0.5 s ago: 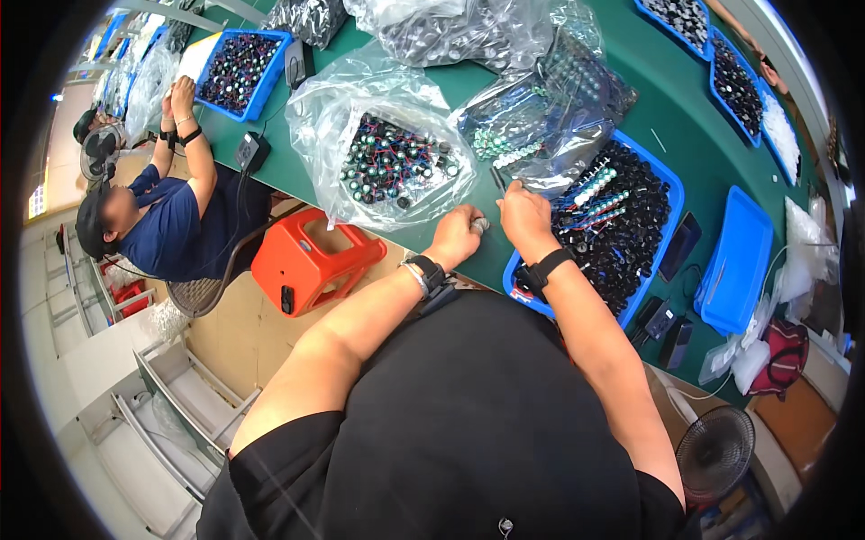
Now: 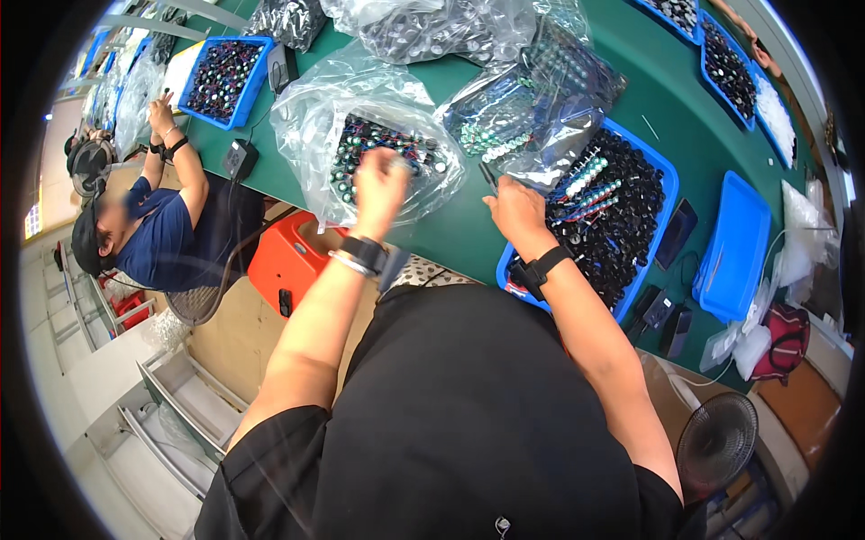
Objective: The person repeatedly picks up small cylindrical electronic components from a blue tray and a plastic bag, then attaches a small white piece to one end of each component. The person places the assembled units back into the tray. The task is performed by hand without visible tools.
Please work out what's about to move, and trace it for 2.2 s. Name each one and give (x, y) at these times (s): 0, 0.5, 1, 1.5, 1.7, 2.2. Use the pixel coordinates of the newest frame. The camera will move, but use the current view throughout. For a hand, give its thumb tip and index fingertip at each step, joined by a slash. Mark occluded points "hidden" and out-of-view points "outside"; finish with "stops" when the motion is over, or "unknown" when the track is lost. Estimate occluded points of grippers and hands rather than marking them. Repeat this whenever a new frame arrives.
black round plastic cap: hidden hidden (549, 233) (568, 235) stops
left hand: (399, 165)/(394, 155) (520, 253)/(526, 247) (544, 242)/(547, 231) (562, 249)/(571, 226) stops
right hand: (490, 198)/(505, 192) (588, 247)/(583, 235) (579, 257)/(573, 249) (579, 244)/(578, 238) (577, 241)/(577, 237) (571, 238)/(572, 237)

